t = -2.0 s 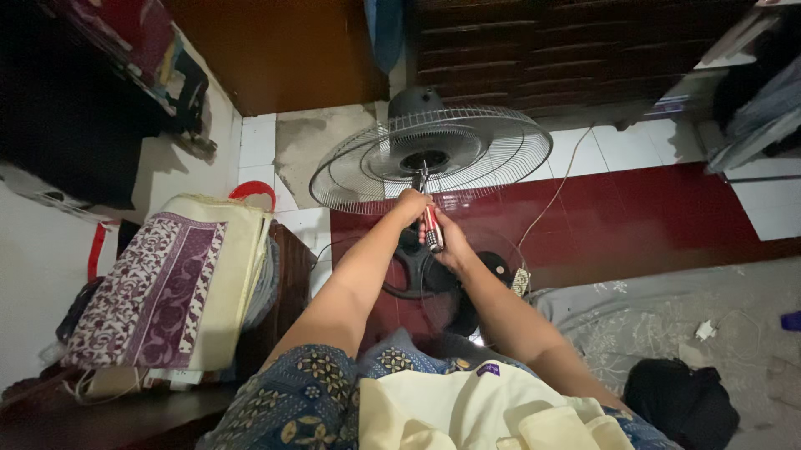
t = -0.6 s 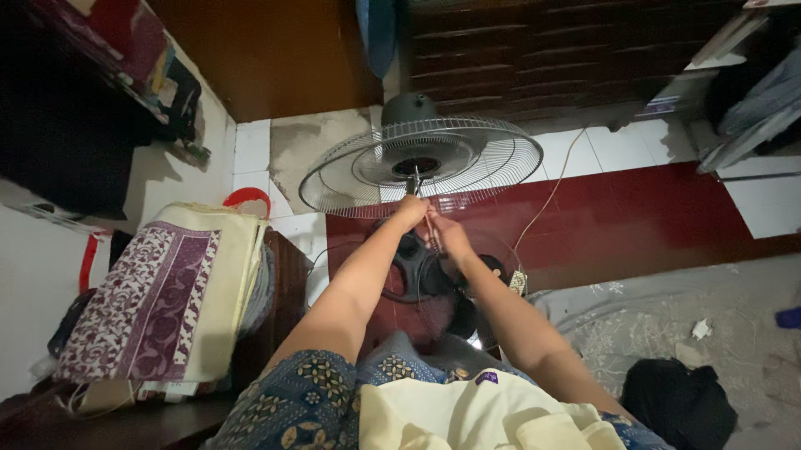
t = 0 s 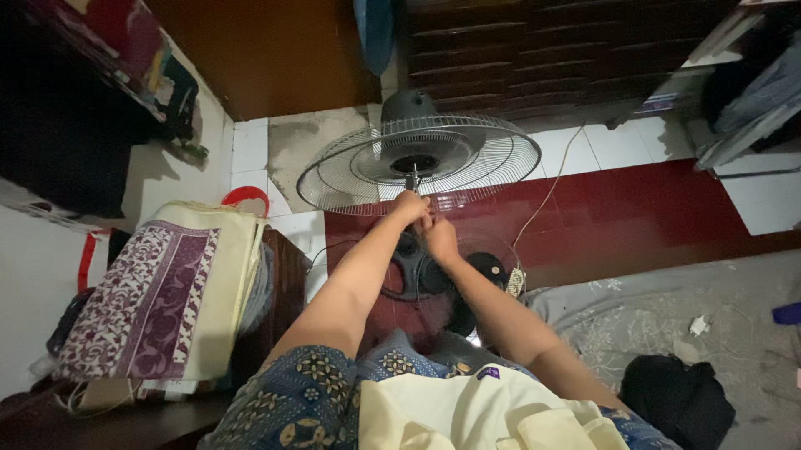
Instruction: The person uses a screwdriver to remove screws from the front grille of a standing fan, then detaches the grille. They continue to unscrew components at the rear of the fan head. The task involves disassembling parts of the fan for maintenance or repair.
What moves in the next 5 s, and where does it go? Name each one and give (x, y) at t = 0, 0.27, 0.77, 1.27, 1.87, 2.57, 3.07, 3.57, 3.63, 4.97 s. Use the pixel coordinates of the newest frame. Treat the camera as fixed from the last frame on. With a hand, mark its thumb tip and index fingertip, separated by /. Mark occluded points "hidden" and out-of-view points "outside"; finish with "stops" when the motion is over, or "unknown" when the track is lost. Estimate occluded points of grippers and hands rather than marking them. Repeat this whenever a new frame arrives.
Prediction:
left hand: (426, 199)/(425, 207) (425, 202)/(426, 210) (425, 200)/(426, 208) (430, 195)/(431, 200) (429, 197)/(428, 205) (431, 199)/(433, 209) (431, 200)/(435, 210) (427, 198)/(427, 208) (427, 197)/(430, 206) (418, 173)/(412, 185)

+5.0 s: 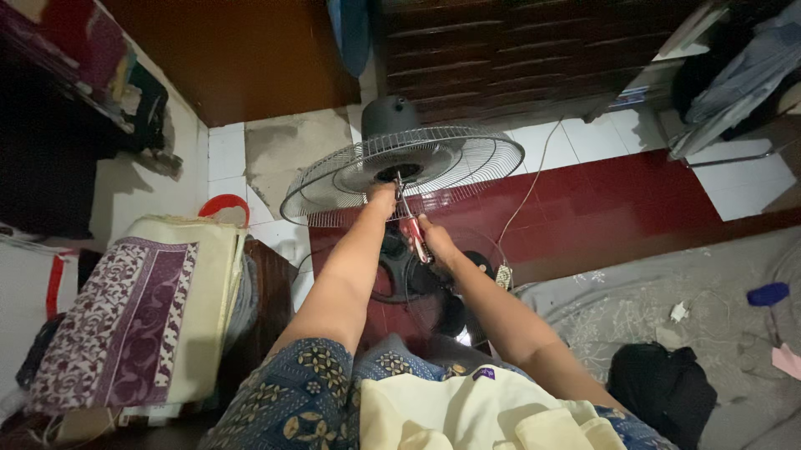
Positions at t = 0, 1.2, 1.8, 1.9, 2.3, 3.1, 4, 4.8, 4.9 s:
left hand: (398, 175)/(394, 187) (394, 181)/(391, 189) (397, 176)/(397, 187) (397, 176)/(396, 187) (395, 176)/(394, 189) (390, 176)/(383, 187) (381, 109)/(378, 144) (358, 75)/(385, 75) (358, 74)/(384, 74)
right hand: (421, 214)/(407, 232) (403, 218)/(406, 232) (409, 223)/(411, 232) (412, 224)/(416, 235) (415, 224)/(416, 234) (415, 217)/(415, 228) stops

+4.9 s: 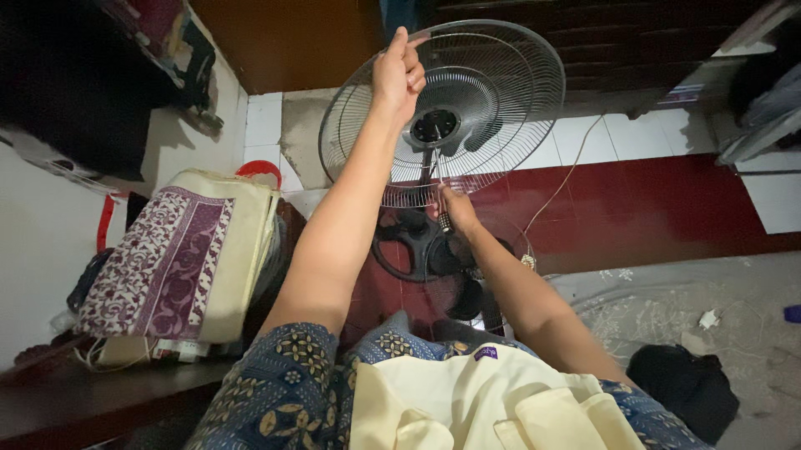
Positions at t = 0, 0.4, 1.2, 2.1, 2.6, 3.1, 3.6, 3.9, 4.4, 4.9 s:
left hand: (400, 30)/(426, 35) (397, 32)/(422, 35) (390, 33)/(415, 37) (387, 33)/(413, 37) (388, 34)/(415, 39) (416, 76)/(421, 87) (440, 168)/(435, 182) stops

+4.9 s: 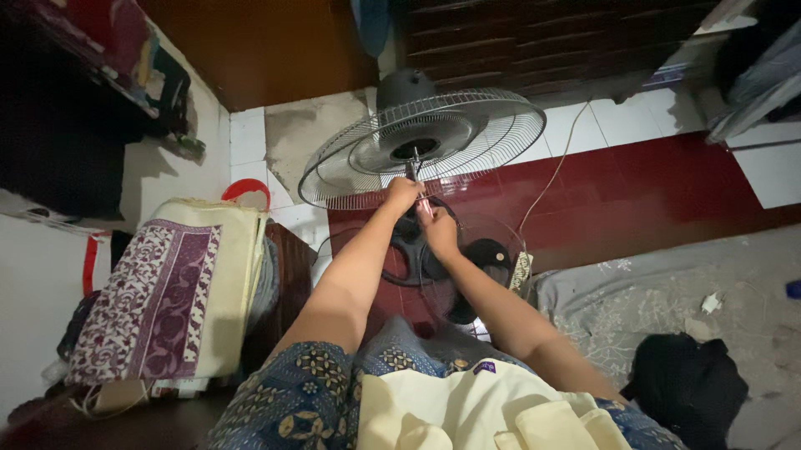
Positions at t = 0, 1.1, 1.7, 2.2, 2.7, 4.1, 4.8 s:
standing fan head with wire grille: (417, 145) (417, 145) (417, 145) (417, 145) (417, 145) (417, 145) (410, 161)
left hand: (423, 183)/(422, 190) (412, 165)/(414, 172) (404, 168)/(407, 168) (341, 213)/(339, 208) (421, 195)/(431, 196) (396, 177)/(401, 176) (305, 184)/(301, 202)
right hand: (420, 205)/(427, 216) (432, 209)/(425, 221) (428, 205)/(427, 219) (424, 203)/(423, 220) (423, 194)/(417, 202) (428, 208)/(426, 215) (424, 202)/(427, 213)

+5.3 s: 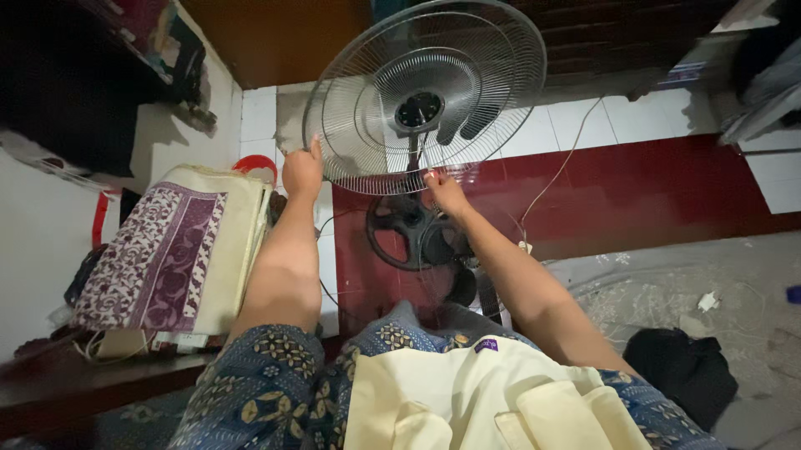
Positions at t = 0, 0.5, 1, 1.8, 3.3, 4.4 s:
right hand: (425, 175)/(430, 184) (425, 168)/(427, 184) (430, 165)/(422, 178) (434, 163)/(422, 176) (435, 169)/(426, 176) (438, 162)/(434, 182)

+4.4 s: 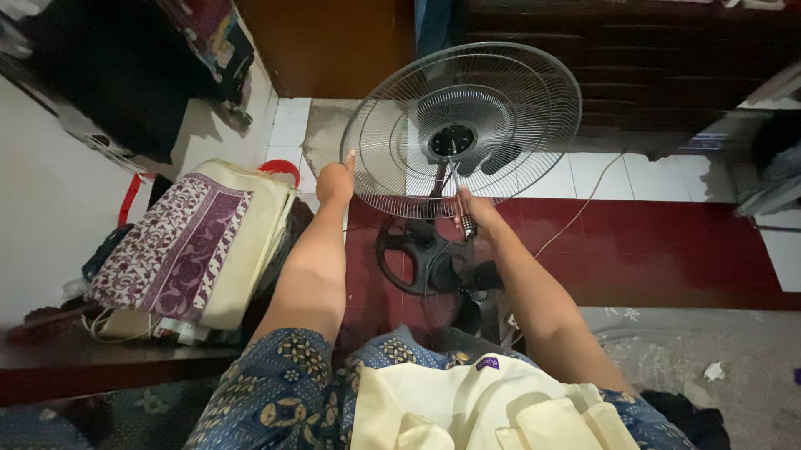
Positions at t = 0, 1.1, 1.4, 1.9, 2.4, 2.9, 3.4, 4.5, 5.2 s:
red-handled screwdriver: (461, 204) (459, 199) (462, 201) (468, 211) (451, 189) (451, 183) (449, 174) (455, 181) hidden
standing fan head with wire grille: (454, 138) (453, 134) (455, 137) (456, 136) (463, 138) (464, 139) (465, 142) (473, 141) (481, 142)
left hand: (351, 152)/(343, 174) (352, 152)/(345, 175) (353, 151)/(346, 173) (353, 151)/(348, 174) (359, 153)/(353, 175) (361, 155)/(354, 178) (362, 157)/(355, 182) (435, 90)/(459, 99) (462, 119)/(477, 122)
right hand: (462, 187)/(455, 206) (455, 190)/(450, 201) (462, 188)/(452, 198) (459, 196)/(461, 208) (454, 167)/(460, 159) (456, 156)/(461, 159) (459, 154)/(459, 158) (470, 160)/(471, 165) (459, 168)/(454, 173)

